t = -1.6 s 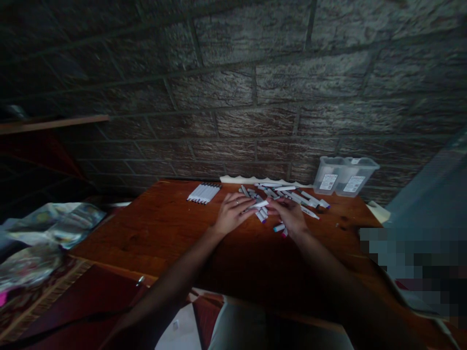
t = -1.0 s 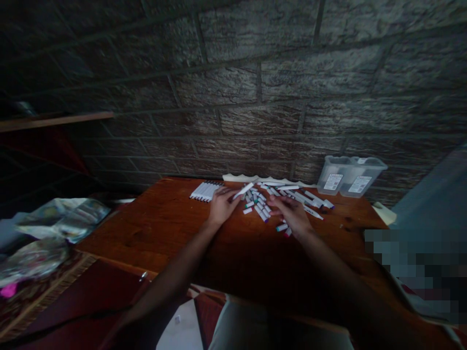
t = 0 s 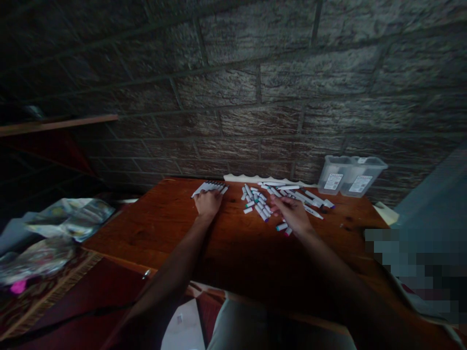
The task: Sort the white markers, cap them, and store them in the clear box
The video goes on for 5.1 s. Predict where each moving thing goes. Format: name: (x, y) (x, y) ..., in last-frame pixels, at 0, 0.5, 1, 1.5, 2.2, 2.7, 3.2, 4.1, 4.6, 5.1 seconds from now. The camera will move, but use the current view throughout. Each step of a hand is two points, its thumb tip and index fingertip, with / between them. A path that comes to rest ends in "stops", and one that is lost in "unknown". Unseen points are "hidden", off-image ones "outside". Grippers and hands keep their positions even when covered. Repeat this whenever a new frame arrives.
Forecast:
white marker: hidden hidden hidden hidden hidden hidden hidden (272, 202) (261, 204) (232, 187)
left hand: (222, 194)/(219, 196) (218, 194)/(216, 196) (219, 197)/(215, 195) (217, 197)/(215, 195) (218, 196)/(215, 194) (219, 194)/(218, 193) (221, 191)/(221, 191) (252, 204)/(250, 193) (259, 210)/(263, 204) (231, 192)/(230, 190)
right hand: (271, 196)/(270, 205) (273, 195)/(272, 205) (274, 195)/(273, 203) (274, 197)/(273, 205) (287, 191)/(286, 198) (300, 203)/(299, 203) (302, 208)/(306, 209) (280, 195)/(286, 197) (268, 199)/(272, 204) (272, 198)/(272, 199)

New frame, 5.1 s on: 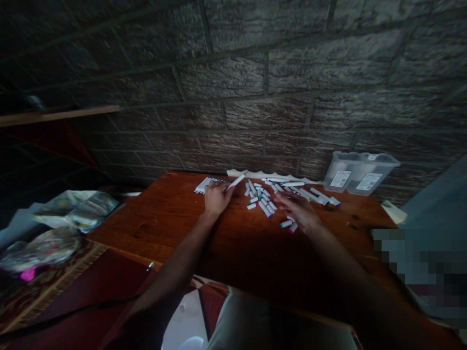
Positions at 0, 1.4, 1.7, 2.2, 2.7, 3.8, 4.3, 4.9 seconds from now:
white marker: (236, 182) (228, 187) stops
left hand: (234, 187)/(233, 185) (225, 191)/(221, 188) (225, 191)/(225, 191) (224, 191)/(223, 191) (224, 190)/(223, 191) (199, 187)/(200, 185) stops

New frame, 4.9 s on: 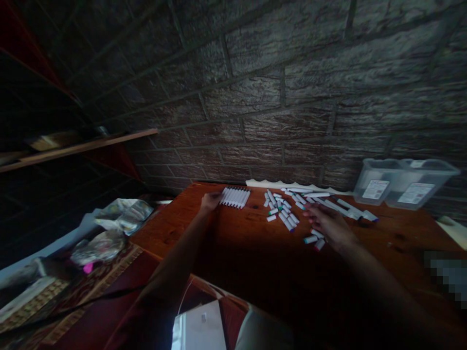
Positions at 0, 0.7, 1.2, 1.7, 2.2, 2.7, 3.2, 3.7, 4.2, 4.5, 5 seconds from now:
left hand: (222, 196)/(221, 195) (223, 195)/(222, 194) (224, 195)/(222, 195) (229, 194)/(226, 191) (243, 196)/(243, 195) (244, 197)/(243, 196) (247, 198)/(246, 197) (249, 197)/(247, 194) (246, 198)/(245, 195) (245, 199)/(244, 195) (248, 195)/(246, 195)

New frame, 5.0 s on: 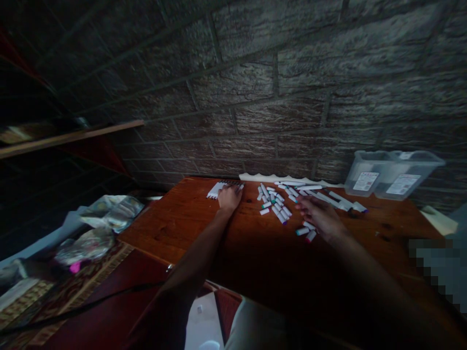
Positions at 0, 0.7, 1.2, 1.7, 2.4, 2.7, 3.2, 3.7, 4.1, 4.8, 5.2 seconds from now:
white marker: hidden hidden hidden hidden hidden hidden hidden hidden (279, 192) (253, 194) (248, 193)
left hand: (241, 190)/(239, 190) (236, 190)/(235, 191) (235, 186)/(231, 187) (235, 191)/(233, 192) (234, 187)/(234, 189) (248, 191)/(247, 193) (251, 193)/(251, 194) (245, 188)/(246, 189) (262, 196)/(262, 199) (256, 191)/(256, 190) (249, 196)/(245, 194)
right hand: (298, 199)/(297, 201) (297, 199)/(296, 201) (298, 199)/(297, 202) (298, 200)/(296, 202) (304, 196)/(302, 197) (322, 197)/(319, 195) (301, 202)/(299, 201) unknown

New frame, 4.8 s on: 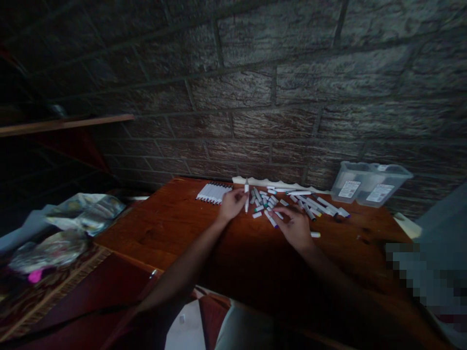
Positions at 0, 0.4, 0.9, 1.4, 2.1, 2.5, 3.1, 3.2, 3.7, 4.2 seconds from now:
white marker: (247, 197) (242, 196) (240, 195) (238, 194) (236, 194) (235, 194) (234, 194) (234, 194) (230, 194) (230, 194)
left hand: (250, 194)/(250, 194) (242, 199)/(238, 197) (233, 197)/(232, 199) (231, 196)/(230, 198) (230, 195)/(230, 197) (227, 196)/(230, 195) (229, 196)/(228, 197) stops

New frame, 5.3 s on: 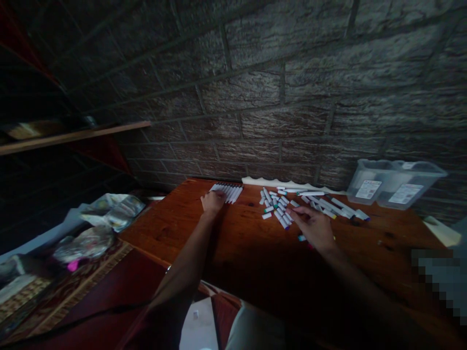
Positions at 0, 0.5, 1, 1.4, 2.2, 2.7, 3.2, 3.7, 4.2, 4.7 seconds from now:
white marker: hidden hidden hidden hidden hidden (274, 189) (274, 196) (277, 202) (286, 197) (277, 199)
left hand: (225, 195)/(224, 194) (227, 194)/(226, 193) (231, 194)/(230, 193) (233, 194)/(233, 194) (269, 201)/(273, 205) (274, 193)/(276, 190) (268, 193)/(264, 194) (275, 200)/(277, 190) (271, 193)/(271, 192) (278, 198)/(276, 195)
right hand: (289, 211)/(289, 211) (290, 211)/(289, 211) (289, 211)/(290, 211) (289, 211)/(289, 211) (290, 209)/(288, 210) (296, 205)/(293, 206) (291, 208)/(295, 198) (285, 213)/(282, 208) (289, 209)/(288, 206) (284, 212)/(283, 209)

